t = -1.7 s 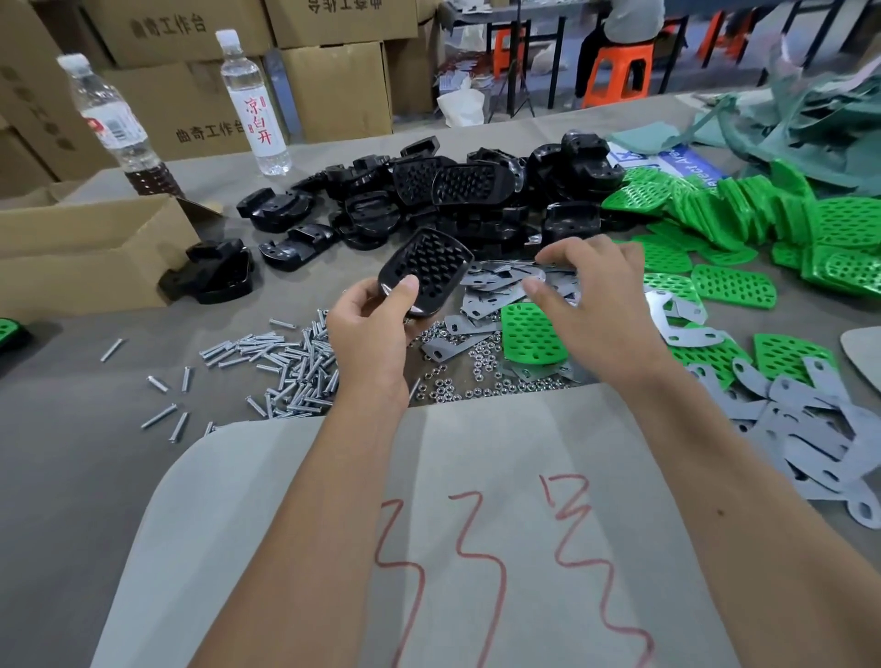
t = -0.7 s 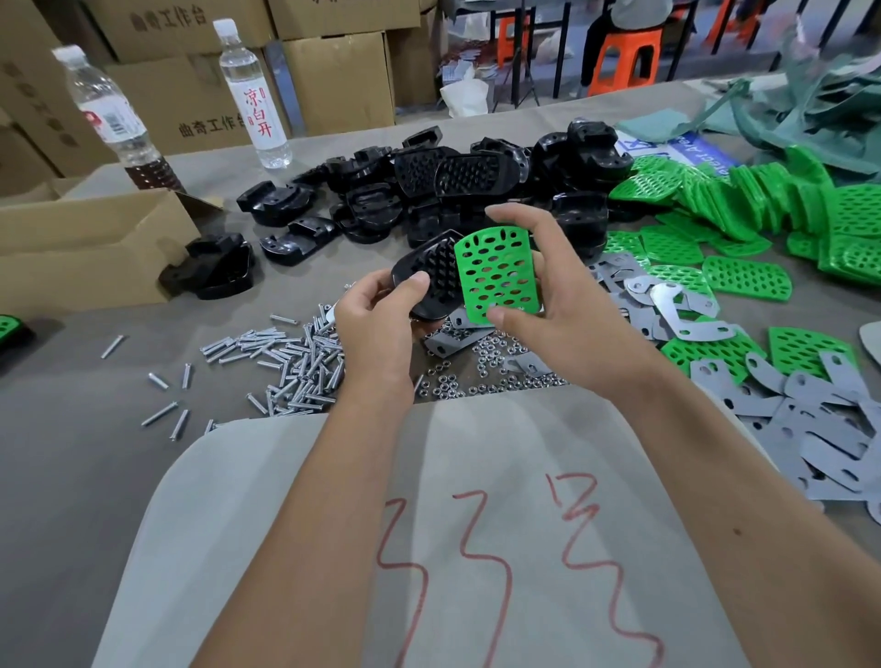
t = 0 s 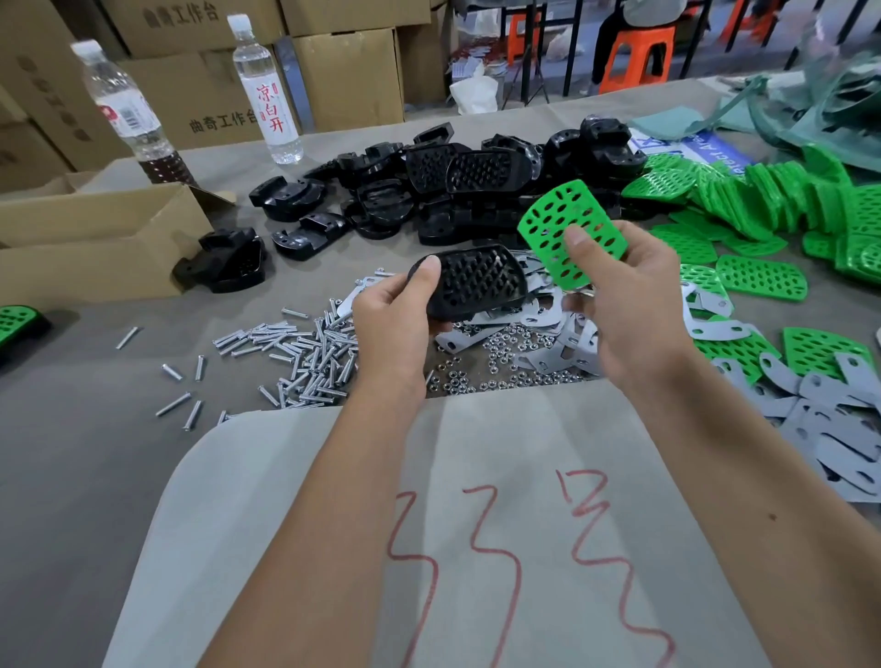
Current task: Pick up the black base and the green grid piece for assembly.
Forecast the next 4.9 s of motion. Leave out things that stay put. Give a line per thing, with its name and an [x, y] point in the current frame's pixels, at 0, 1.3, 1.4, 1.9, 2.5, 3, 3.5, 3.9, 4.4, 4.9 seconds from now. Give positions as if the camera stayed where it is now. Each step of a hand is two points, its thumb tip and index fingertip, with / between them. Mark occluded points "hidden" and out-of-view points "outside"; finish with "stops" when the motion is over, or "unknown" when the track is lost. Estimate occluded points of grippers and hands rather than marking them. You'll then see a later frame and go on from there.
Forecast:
black plastic base: [471, 282] [489, 295] [486, 298] [492, 292] [487, 293] [491, 286] [490, 288] [484, 295] [494, 277] [499, 261]
green grid piece: [571, 234] [505, 295] [504, 298] [508, 289] [502, 296] [506, 289] [505, 292] [495, 299] [505, 283] [507, 269]
left hand: [437, 263]/[456, 282] [483, 285]/[477, 289] [490, 298]/[472, 294] [482, 292]/[483, 281] [474, 276]/[482, 273] [474, 269]/[487, 262] [477, 271]/[479, 264] [471, 268]/[483, 266] [456, 276]/[468, 283] [471, 272]/[483, 290]
right hand: [569, 231]/[567, 234] [494, 299]/[526, 278] [492, 304]/[525, 283] [514, 274]/[504, 270] [507, 285]/[511, 259] [515, 280]/[505, 234] [511, 279]/[506, 247] [503, 283]/[491, 233] [518, 276]/[505, 254] [517, 277]/[508, 256]

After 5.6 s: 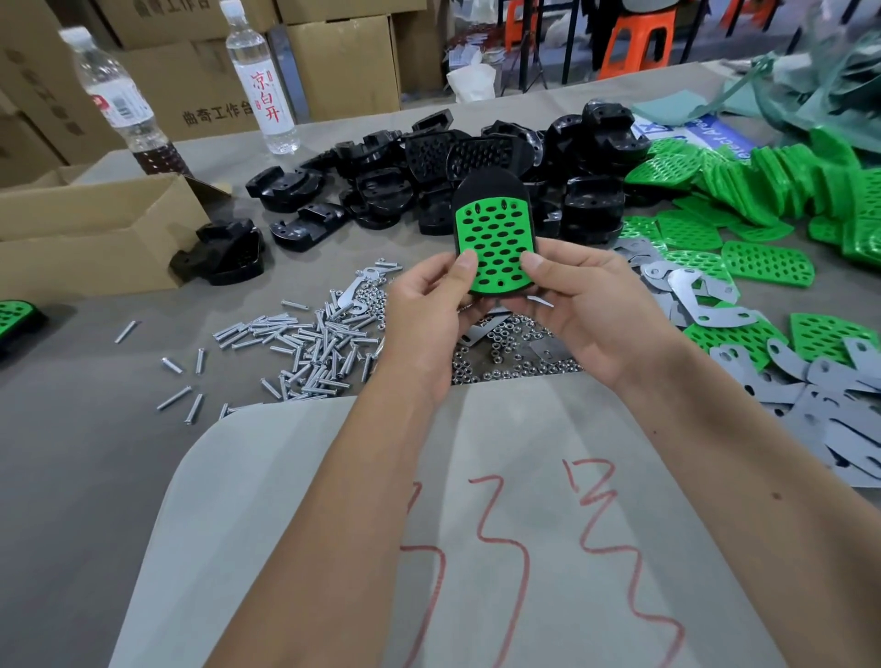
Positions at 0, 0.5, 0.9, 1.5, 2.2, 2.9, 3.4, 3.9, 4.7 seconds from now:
black plastic base: [494, 233] [486, 232] [454, 294] [464, 280] [369, 272] [456, 299] [485, 304] [487, 297] [507, 308]
green grid piece: [496, 245] [486, 246] [458, 307] [471, 293] [380, 281] [458, 311] [492, 315] [498, 312] [513, 316]
left hand: [469, 262]/[488, 260] [459, 260]/[479, 253] [405, 227]/[444, 270] [455, 237]/[468, 260] [348, 228]/[365, 243] [458, 274]/[465, 263] [469, 267]/[481, 278] [473, 262]/[477, 290] [404, 334]/[372, 340]
right hand: [523, 263]/[501, 248] [517, 264]/[494, 247] [474, 304]/[464, 311] [495, 280]/[478, 287] [436, 380]/[435, 375] [503, 258]/[511, 247] [503, 268]/[506, 270] [504, 264]/[510, 270] [517, 262]/[511, 277]

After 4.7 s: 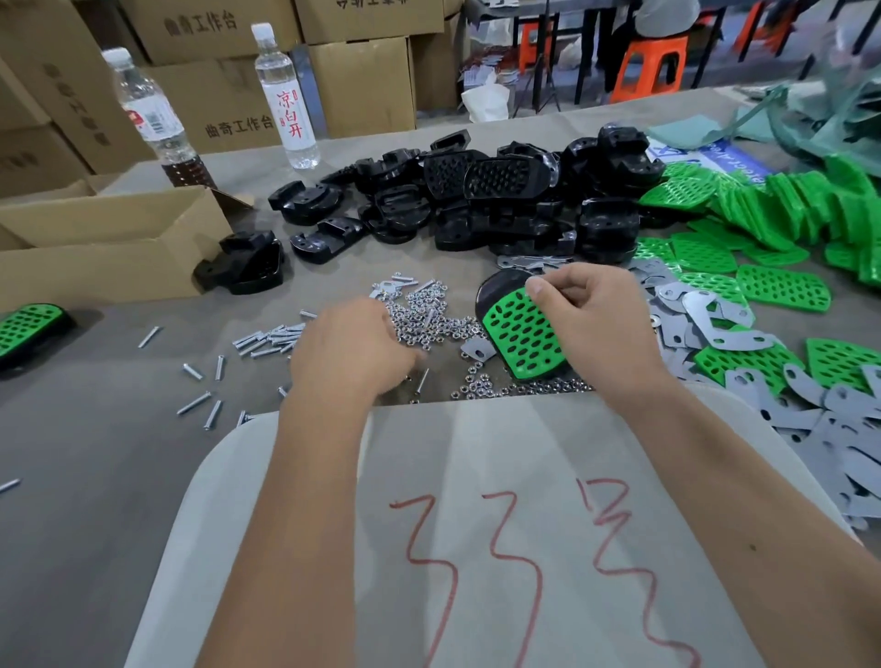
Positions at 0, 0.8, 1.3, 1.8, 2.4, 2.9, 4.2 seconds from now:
black plastic base: [522, 325] [516, 331] [528, 329] [535, 327] [528, 330] [525, 341] [420, 291]
green grid piece: [527, 333] [521, 338] [534, 330] [543, 331] [535, 335] [531, 345] [428, 297]
silver screw: hidden [472, 279] [557, 247] [533, 288] [508, 304] hidden hidden
left hand: [420, 348]/[388, 353] [471, 286]/[471, 260] [482, 296]/[468, 303] [509, 310]/[499, 297] [489, 310]/[494, 297] [499, 290]/[501, 306] [398, 283]/[385, 258]
right hand: [533, 280]/[527, 295] [491, 312]/[489, 285] [575, 250]/[569, 254] [550, 279]/[548, 275] [521, 300]/[518, 301] [506, 319]/[501, 313] [476, 332]/[469, 313]

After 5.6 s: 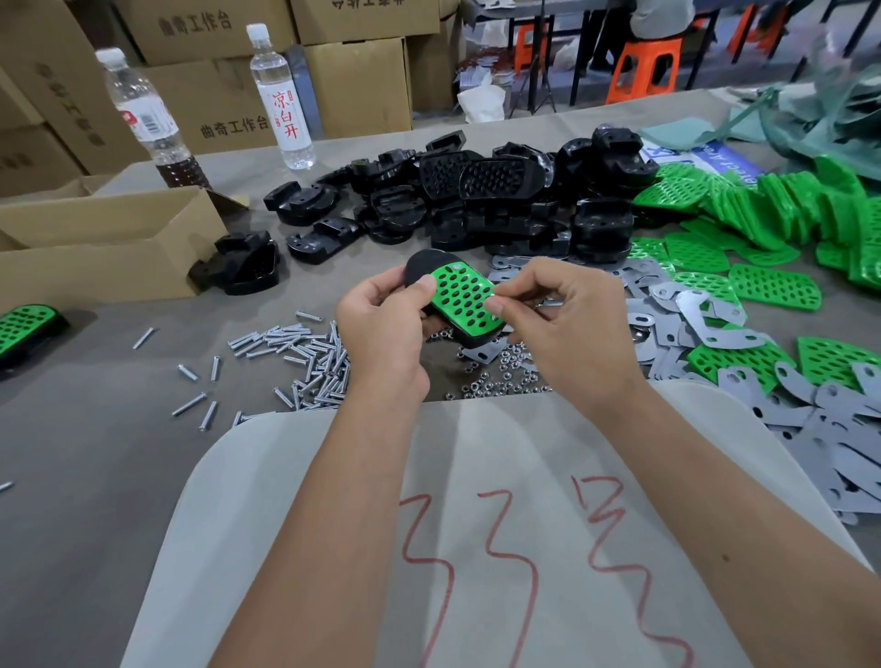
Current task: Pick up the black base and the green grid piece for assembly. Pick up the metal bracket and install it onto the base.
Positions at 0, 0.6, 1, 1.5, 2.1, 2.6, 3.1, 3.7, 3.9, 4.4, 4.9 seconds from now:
black plastic base: [456, 296] [460, 290] [468, 275] [480, 285] [449, 295] [465, 294] [459, 302] [464, 301] [463, 301] [587, 305] [525, 300]
green grid piece: [465, 299] [467, 290] [478, 279] [461, 282] hidden hidden hidden hidden hidden hidden hidden
silver screw: [460, 270] [460, 261] [467, 243] [442, 259] [415, 276] [439, 271] [432, 277] [437, 278] [435, 277] [566, 275] [509, 271]
silver screw: hidden hidden hidden hidden [450, 259] [479, 265] [472, 271] [476, 271] [475, 271] [612, 278] [550, 273]
silver screw: [493, 298] [492, 289] [483, 298] [472, 308] [462, 318] [477, 331] [469, 332] [470, 336] [469, 338] [590, 349] [533, 342]
flat metal bracket: hidden hidden hidden hidden hidden hidden [589, 266] [568, 247] [549, 245] hidden hidden
curved metal bracket: hidden hidden hidden hidden hidden hidden hidden hidden hidden [677, 292] [610, 263]
left hand: [432, 285]/[422, 273] [437, 286]/[427, 274] [438, 275]/[425, 260] [506, 284]/[506, 283] [454, 314]/[452, 279] [471, 313]/[473, 280] [465, 320]/[467, 285] [468, 319]/[460, 294] [467, 319]/[454, 289] [585, 325]/[580, 292] [527, 321]/[517, 287]
right hand: [492, 303]/[496, 305] [490, 292]/[499, 285] [499, 292]/[499, 303] [504, 320]/[517, 303] [591, 289]/[628, 287] [517, 334]/[578, 303] [620, 220]/[587, 269] [583, 229]/[542, 249] [544, 288]/[544, 240] [666, 307]/[706, 328] [649, 248]/[685, 198]

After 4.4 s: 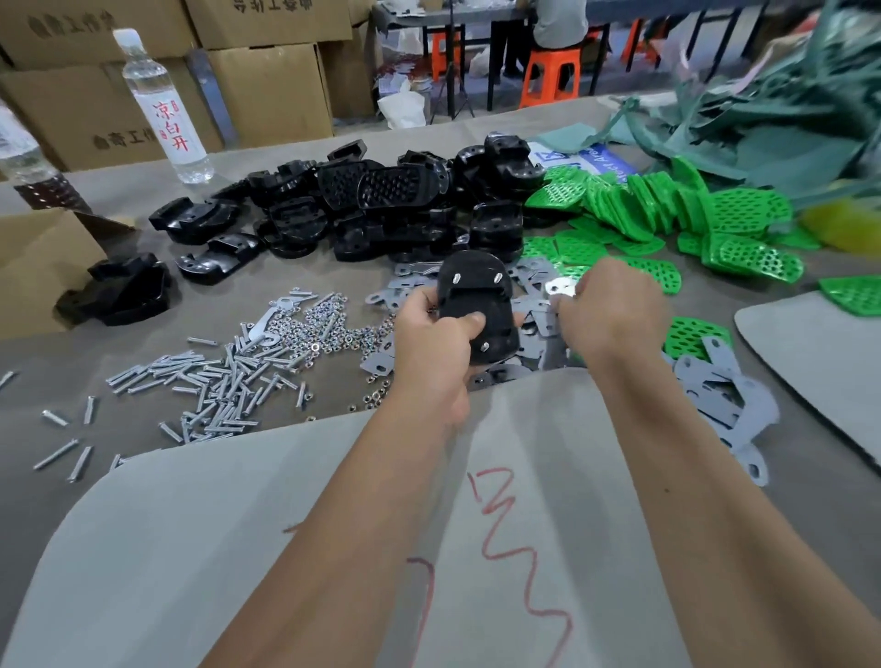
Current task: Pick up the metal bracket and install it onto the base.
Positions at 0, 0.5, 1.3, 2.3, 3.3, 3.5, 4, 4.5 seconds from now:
black plastic base: [478, 306] [421, 306] [379, 313] [374, 306] [384, 308] [384, 308] [390, 291] [387, 289]
silver screw: [456, 278] [402, 279] [358, 286] [358, 284] [365, 286] [364, 283] [370, 266] [365, 275]
silver screw: [497, 278] [441, 277] [395, 282] [393, 280] [401, 280] [398, 276] [408, 259] [403, 262]
silver screw: [485, 347] [432, 346] [393, 350] [393, 346] [400, 353] [401, 351] [405, 339] [403, 341]
curved metal bracket: [562, 287] [497, 264] [402, 276] [394, 299] [404, 301] [404, 299] [411, 285] [408, 286]
left hand: [478, 325]/[471, 294] [424, 326]/[411, 294] [386, 329]/[368, 297] [385, 322]/[362, 291] [396, 345]/[384, 297] [395, 350]/[384, 293] [394, 319]/[387, 282] [375, 295]/[382, 281]
right hand: [555, 301]/[588, 317] [527, 248]/[555, 200] [415, 296]/[408, 266] [399, 319]/[411, 333] [400, 312]/[423, 332] [399, 310]/[429, 324] [409, 299]/[408, 311] [408, 298]/[408, 299]

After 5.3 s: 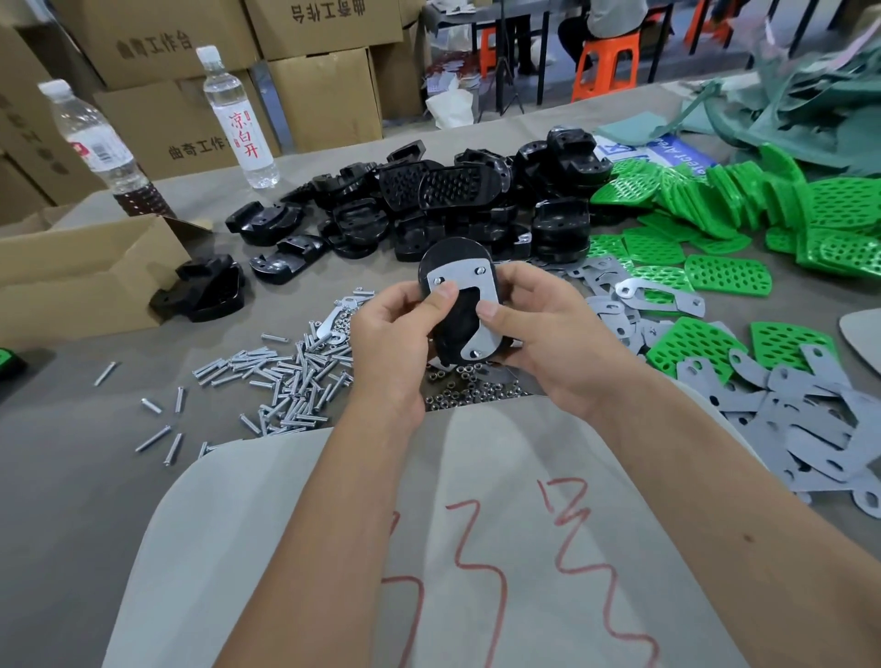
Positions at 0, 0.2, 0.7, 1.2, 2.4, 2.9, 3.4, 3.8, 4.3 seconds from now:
black plastic base: [463, 300] [495, 274] [555, 260] [532, 270] [502, 293] [490, 303] [481, 298] [466, 295] [398, 298]
silver screw: [440, 280] [479, 249] [540, 232] [507, 248] [472, 279] [460, 284] [456, 274] [443, 268] [371, 277]
silver screw: [479, 271] [512, 247] [577, 232] [546, 241] [511, 261] [498, 272] [493, 266] [481, 262] [408, 263]
silver screw: [475, 353] [499, 325] [549, 302] [532, 319] hidden [493, 350] [494, 345] [479, 344] [422, 335]
curved metal bracket: [483, 296] [515, 273] [574, 257] [547, 269] [516, 284] [505, 294] [502, 291] [489, 289] [421, 287]
curved metal bracket: hidden hidden hidden hidden [465, 313] [467, 325] [462, 322] [448, 319] [388, 319]
left hand: [452, 289]/[456, 294] [444, 284]/[456, 296] [495, 348]/[489, 345] [488, 335]/[471, 342] [463, 308]/[440, 282] [465, 311]/[433, 285] [466, 302]/[451, 291] [452, 290]/[446, 296] [398, 286]/[372, 301]
right hand: [479, 307]/[468, 288] [510, 285]/[504, 266] [561, 265]/[569, 251] [535, 277]/[539, 257] [511, 293]/[507, 285] [504, 295]/[496, 296] [502, 292]/[488, 291] [485, 290]/[475, 282] [454, 392]/[459, 387]

